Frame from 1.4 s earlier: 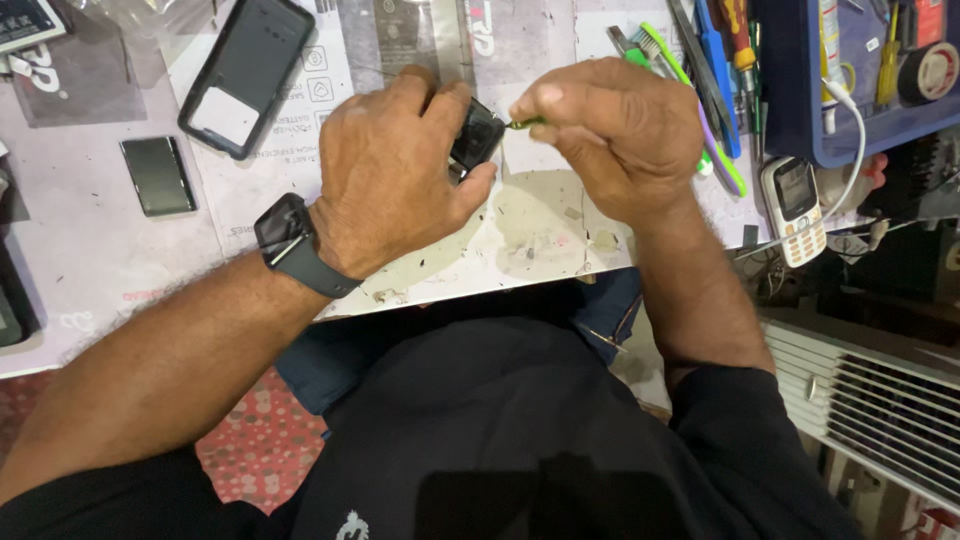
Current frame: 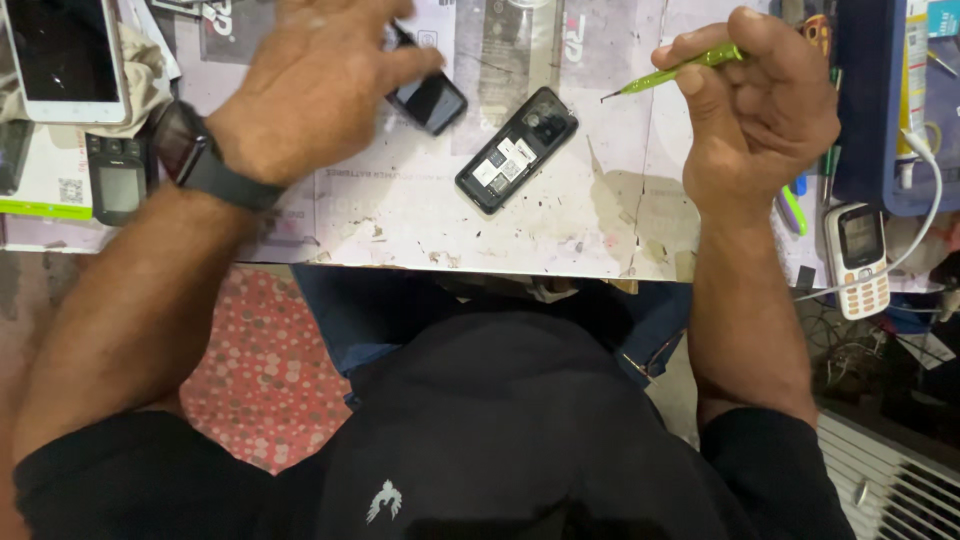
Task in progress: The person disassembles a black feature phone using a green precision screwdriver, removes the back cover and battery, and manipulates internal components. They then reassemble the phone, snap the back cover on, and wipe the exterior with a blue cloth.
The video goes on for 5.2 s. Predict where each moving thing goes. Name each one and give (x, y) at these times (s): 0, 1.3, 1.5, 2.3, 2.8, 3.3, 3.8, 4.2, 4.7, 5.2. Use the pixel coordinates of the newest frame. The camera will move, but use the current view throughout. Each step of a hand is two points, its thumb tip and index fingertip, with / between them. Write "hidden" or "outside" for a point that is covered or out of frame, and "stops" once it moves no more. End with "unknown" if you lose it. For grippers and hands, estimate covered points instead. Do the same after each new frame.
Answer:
black feature phone: (516, 150) (516, 150) (516, 150) (516, 150) (542, 135) (558, 159) (562, 163) stops
green precision screwdriver: (678, 71) (645, 79) (652, 80) (681, 65) (667, 81) (661, 85) (655, 87) (653, 84) (644, 97) (602, 105)
black phone back cover: (414, 78) (436, 86) (449, 70) (440, 85) (427, 79) stops
left hand: (372, 60)/(435, 57) (556, 145)/(543, 120) (531, 129)/(514, 130) (441, 135)/(410, 71) (556, 174)/(537, 107) (557, 198)/(552, 146) stops
right hand: (686, 67)/(746, 14) (657, 82)/(722, 13) (671, 77)/(736, 16) (720, 51)/(768, 7) (666, 84)/(733, 38) (662, 92)/(734, 43) (658, 97)/(722, 49) (657, 93)/(722, 46) (647, 108)/(686, 65) (622, 131)/(624, 112)

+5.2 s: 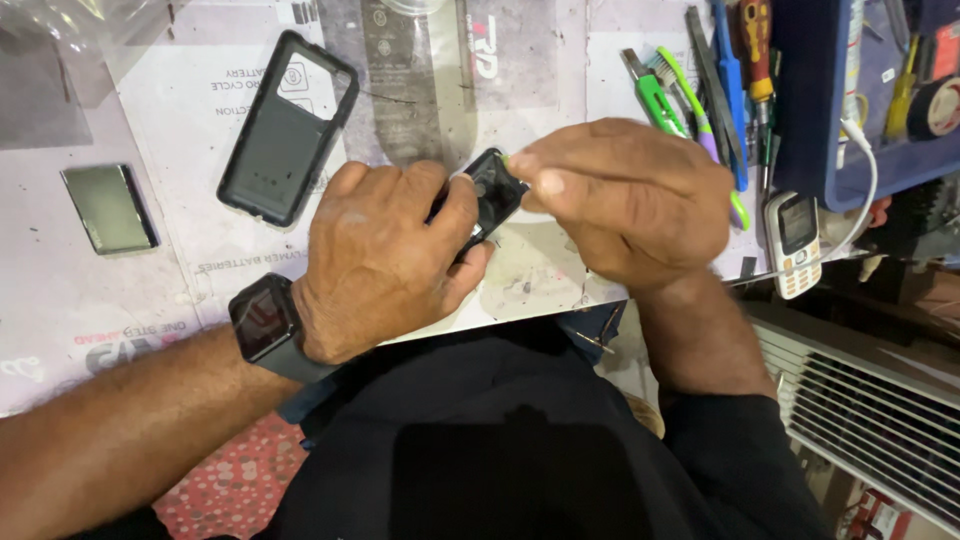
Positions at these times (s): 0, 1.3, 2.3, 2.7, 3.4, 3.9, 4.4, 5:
green precision screwdriver: (511, 164) (535, 164) (544, 161) (543, 154) (537, 156) (538, 153) (530, 160) (563, 149)
left hand: (480, 250)/(465, 195) (493, 259)/(448, 209) (500, 253)/(462, 197) (493, 254)/(458, 196) (497, 251)/(460, 189) (496, 252)/(460, 188) (498, 247)/(460, 189) (477, 205)/(460, 167)
right hand: (541, 187)/(538, 177) (538, 165)/(556, 135) (539, 160)/(552, 129) (548, 145)/(558, 123) (530, 169)/(548, 139) (547, 143)/(553, 126) (527, 159)/(540, 138) (570, 140)/(597, 108)

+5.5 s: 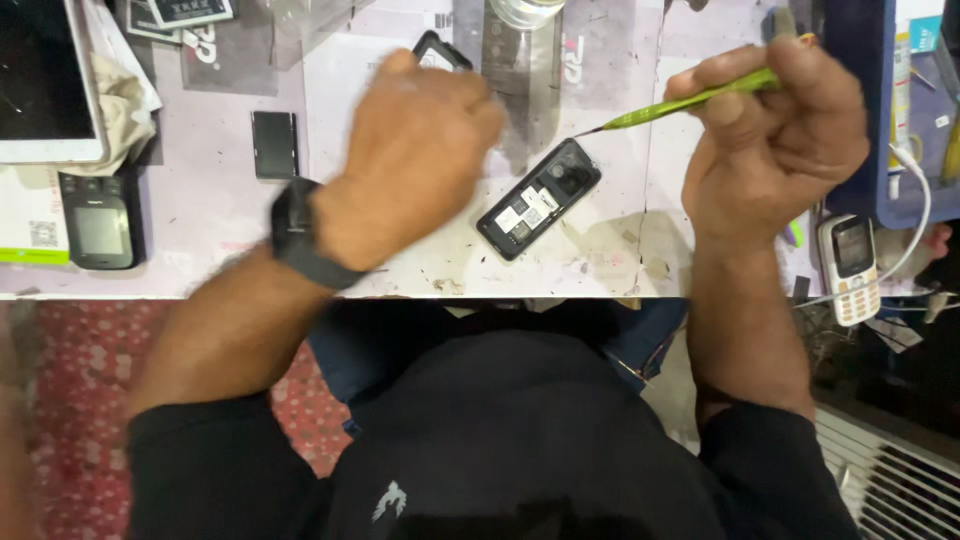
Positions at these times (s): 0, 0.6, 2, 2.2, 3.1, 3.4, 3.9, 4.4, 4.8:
black feature phone: (538, 199) (538, 199) (566, 169) (564, 169) (549, 177) (551, 176) (557, 171) (568, 157) (571, 158)
green precision screwdriver: (682, 104) (683, 98) (614, 142) (608, 144) (560, 146) (557, 143) (606, 152) (666, 174) (670, 175)
left hand: (468, 133)/(480, 137) (435, 86)/(416, 84) (558, 227)/(521, 182) (557, 225)/(523, 182) (542, 218)/(518, 176) (544, 219)/(520, 177) (543, 215)/(524, 174) (542, 205)/(528, 178) (547, 213)/(530, 177)
right hand: (716, 93)/(774, 44) (730, 85)/(774, 45) (632, 141)/(685, 112) (621, 145)/(666, 121) (545, 184)/(578, 136) (555, 153)/(568, 123) (628, 148)/(639, 125) (696, 180)/(749, 147) (701, 181)/(751, 149)

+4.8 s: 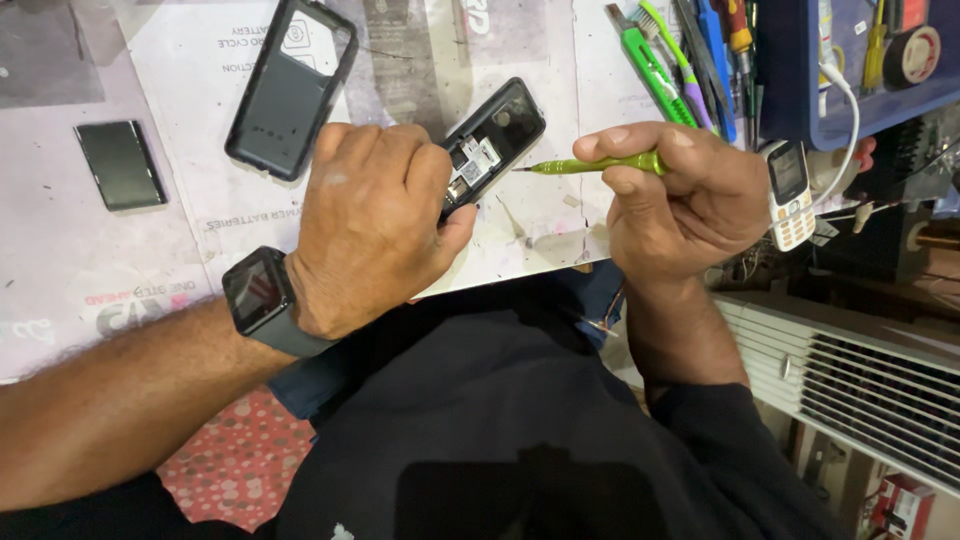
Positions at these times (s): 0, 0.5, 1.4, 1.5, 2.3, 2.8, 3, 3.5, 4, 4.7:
black feature phone: (483, 148) (482, 151) (502, 155) (516, 163) (543, 197) (470, 135) (473, 130) (477, 128) (476, 130) (485, 138)
green precision screwdriver: (593, 165) (588, 182) (648, 171) (632, 174) (648, 167) (625, 161) (568, 181) (561, 171) (510, 186) (696, 80)
left hand: (466, 213)/(438, 178) (471, 209)/(428, 180) (478, 220)/(422, 183) (484, 226)/(432, 184) (481, 252)/(449, 202) (462, 190)/(426, 149) (459, 190)/(427, 150) (460, 183)/(428, 148) (460, 183)/(425, 149) (463, 190)/(421, 163)
right hand: (626, 168)/(676, 132) (619, 189)/(672, 154) (661, 130)/(658, 54) (640, 141)/(628, 57) (625, 220)/(611, 130) (610, 157)/(634, 109) (565, 199)/(597, 172) (570, 176)/(602, 152) (507, 231)/(527, 195) (653, 80)/(677, 11)

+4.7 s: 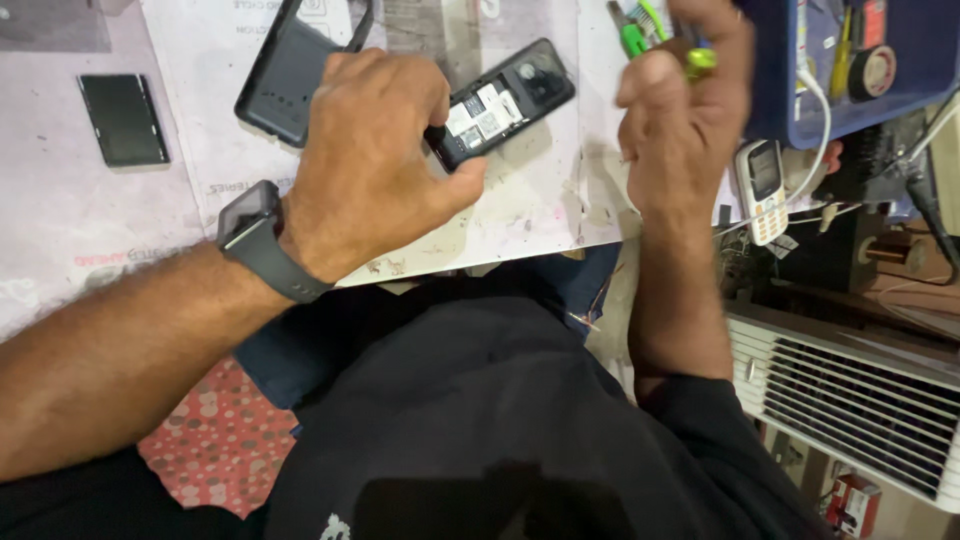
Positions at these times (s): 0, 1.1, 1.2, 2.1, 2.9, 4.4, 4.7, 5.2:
black feature phone: (499, 105) (580, 178) (581, 176) (595, 180) (542, 108) (497, 86) stops
green precision screwdriver: (696, 63) (706, 180) (708, 179) (716, 204) (700, 103) (579, 127) (577, 128) (565, 141)
left hand: (473, 158)/(437, 124) (512, 222)/(477, 167) (520, 219)/(481, 168) (517, 210)/(485, 183) (498, 170)/(467, 118) (471, 134)/(448, 88) stops
right hand: (658, 61)/outside (666, 215)/(667, 116) (673, 221)/(666, 121) (656, 213)/(703, 128) (676, 118)/(676, 72) (566, 132)/(643, 107) (563, 133)/(639, 107) (547, 145)/(596, 119)

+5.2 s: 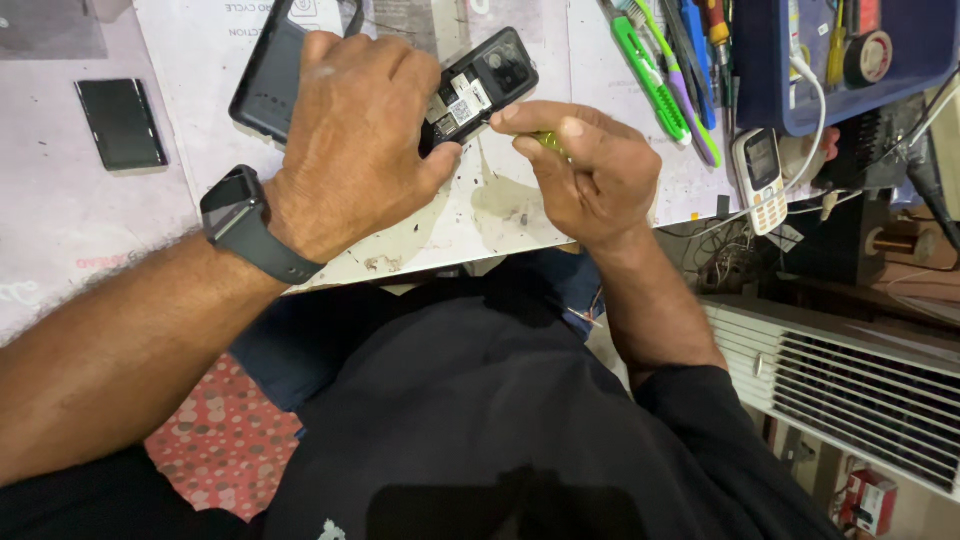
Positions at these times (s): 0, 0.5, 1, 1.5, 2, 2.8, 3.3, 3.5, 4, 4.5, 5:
green precision screwdriver: (543, 138) (516, 124) (520, 128) (506, 116) (499, 111) (497, 111) (499, 115) (497, 117) (511, 110) stops
right hand: (528, 144)/(568, 115) (511, 132)/(545, 113) (504, 126)/(552, 111) (512, 113)/(536, 89) (514, 111)/(518, 86) (512, 119)/(516, 86) (516, 119)/(520, 96) (514, 123)/(513, 103) (522, 113)/(529, 85) (514, 127)/(527, 109) (520, 128)/(530, 115)

